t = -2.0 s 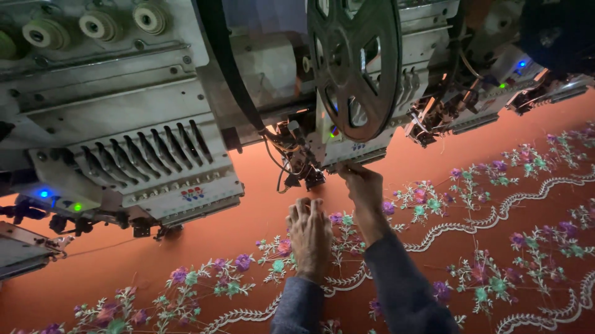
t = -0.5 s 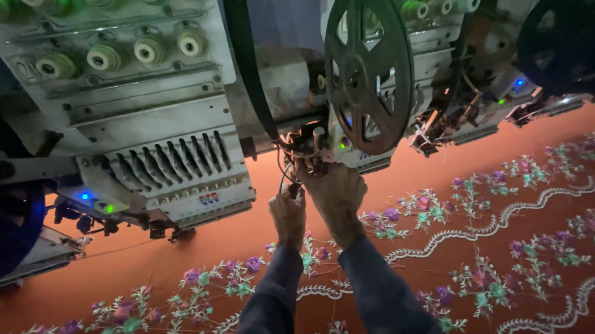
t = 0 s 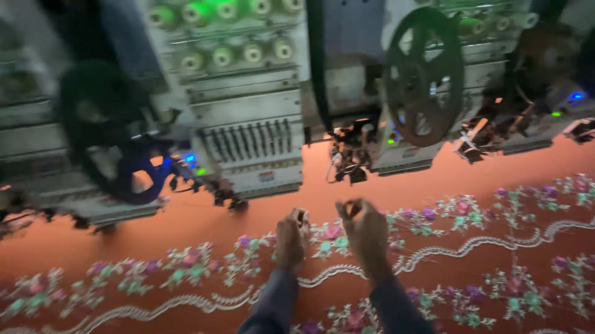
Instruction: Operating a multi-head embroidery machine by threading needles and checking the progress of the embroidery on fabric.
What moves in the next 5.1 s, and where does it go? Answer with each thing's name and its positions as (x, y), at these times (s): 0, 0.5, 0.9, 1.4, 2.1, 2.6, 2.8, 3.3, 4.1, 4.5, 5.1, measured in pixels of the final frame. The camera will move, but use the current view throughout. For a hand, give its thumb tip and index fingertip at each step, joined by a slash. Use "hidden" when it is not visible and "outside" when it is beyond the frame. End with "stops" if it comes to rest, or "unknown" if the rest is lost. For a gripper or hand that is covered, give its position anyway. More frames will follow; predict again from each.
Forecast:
thin embroidery thread: hidden hidden (310, 204) (341, 220) (345, 205) (352, 218) (354, 213) (348, 212) (360, 208) (356, 208) (332, 224)
left hand: (308, 213)/(306, 218) (285, 212)/(273, 209) (315, 211)/(309, 215) (345, 222)/(341, 224) (346, 222)/(347, 222) (346, 225)/(345, 228) (346, 226)/(345, 228) (340, 222)/(342, 221) (361, 231)/(366, 229) (353, 232)/(361, 230) (342, 244)/(349, 241)
right hand: (337, 204)/(346, 209) (326, 237)/(329, 231) (357, 226)/(359, 225) (365, 214)/(364, 215) (347, 190)/(342, 188) (364, 190)/(356, 195) (363, 193)/(363, 194) (357, 201)/(374, 199) (360, 189)/(360, 192) (358, 185)/(351, 181) (321, 199)/(323, 191)

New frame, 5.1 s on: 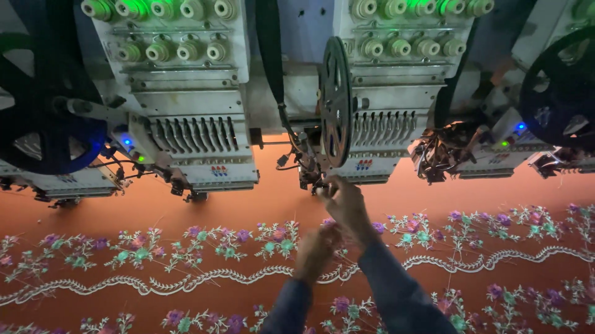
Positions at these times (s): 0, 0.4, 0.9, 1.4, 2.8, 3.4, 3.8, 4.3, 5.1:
thin embroidery thread: (327, 218) (300, 185) (296, 178) hidden hidden hidden hidden hidden hidden
left hand: (335, 237)/(342, 236) (304, 188)/(301, 194) (295, 183)/(294, 188) (288, 187)/(285, 193) (278, 191)/(277, 200) (276, 191)/(271, 194) (270, 182)/(267, 191) (259, 238)/(258, 231) (270, 216)/(269, 217)
right hand: (319, 193)/(322, 185) (302, 181)/(315, 184) (288, 167)/(313, 185) (295, 164)/(314, 179) (290, 187)/(293, 186) (257, 175)/(277, 190) (258, 163)/(282, 184) (265, 236)/(275, 240) (287, 226)/(291, 224)

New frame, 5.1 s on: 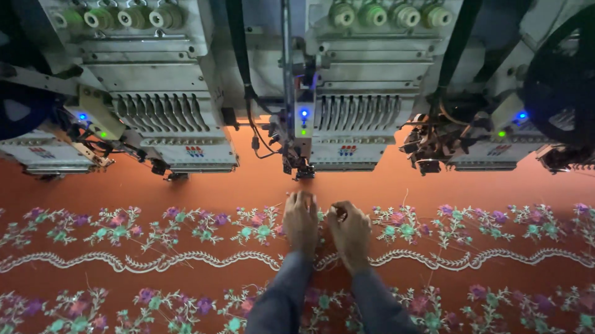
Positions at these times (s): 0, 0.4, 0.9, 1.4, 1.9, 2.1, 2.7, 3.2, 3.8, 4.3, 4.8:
thin embroidery thread: hidden (311, 174) (310, 184) (319, 176) (296, 180) (278, 183) (289, 171) (283, 172) hidden hidden hidden
left hand: (311, 198)/(310, 199) (313, 176)/(315, 172) (317, 186)/(316, 183) (327, 177)/(327, 177) (300, 184)/(300, 180) (280, 180)/(282, 181) (294, 177)/(292, 180) (283, 171)/(282, 176) (202, 207)/(200, 207) (151, 167)/(154, 168) (155, 163)/(156, 169)
right hand: (329, 209)/(332, 207) (332, 207)/(335, 204) (329, 207)/(333, 205) (329, 207)/(333, 206) (332, 205)/(335, 204) (317, 192)/(319, 193) (275, 160)/(297, 171) (276, 152)/(302, 166) (208, 209)/(215, 212) (172, 190)/(179, 190) (132, 159)/(142, 161)

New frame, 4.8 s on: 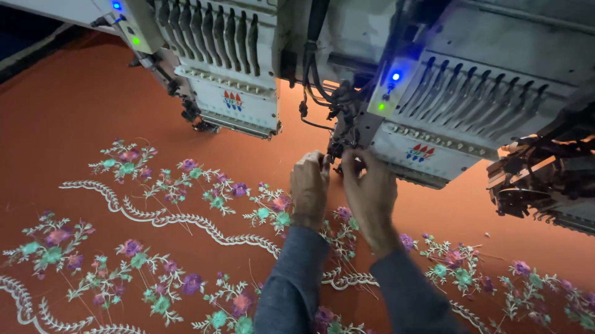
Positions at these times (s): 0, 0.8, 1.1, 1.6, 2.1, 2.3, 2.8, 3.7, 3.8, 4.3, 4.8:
thin embroidery thread: (325, 160) (317, 151) (300, 159) (269, 164) hidden hidden hidden hidden hidden hidden hidden
thin embroidery thread: hidden hidden hidden hidden hidden hidden (108, 116) (80, 112) (78, 111) (89, 111) (95, 123)
left hand: (332, 158)/(327, 165) (320, 148)/(314, 159) (305, 153)/(306, 157) (267, 148)/(270, 155) (184, 164)/(187, 173) (107, 137)/(119, 147) (104, 111)/(106, 113) (75, 109)/(81, 113) (73, 108)/(80, 111) (87, 107)/(91, 107) (94, 122)/(96, 124)
right hand: (346, 153)/(346, 158) (321, 123)/(339, 151) (297, 165)/(303, 181) (272, 177)/(281, 186) (246, 178)/(249, 194) (227, 178)/(233, 194) (188, 172)/(201, 183) outside/(3, 112) outside outside/(46, 94) (42, 137)/(65, 149)

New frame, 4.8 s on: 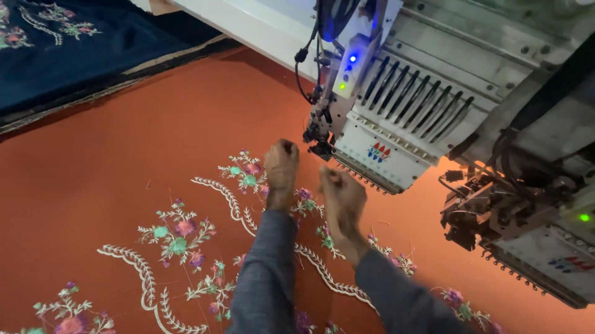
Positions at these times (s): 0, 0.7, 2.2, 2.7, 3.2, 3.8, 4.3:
thin embroidery thread: (296, 148) (327, 167) hidden hidden hidden hidden hidden
left hand: (297, 148)/(295, 149) (330, 168)/(331, 164) (367, 200)/(367, 180) outside unknown
right hand: (322, 168)/(318, 180) (366, 189)/(359, 198) (391, 258)/(392, 226) unknown

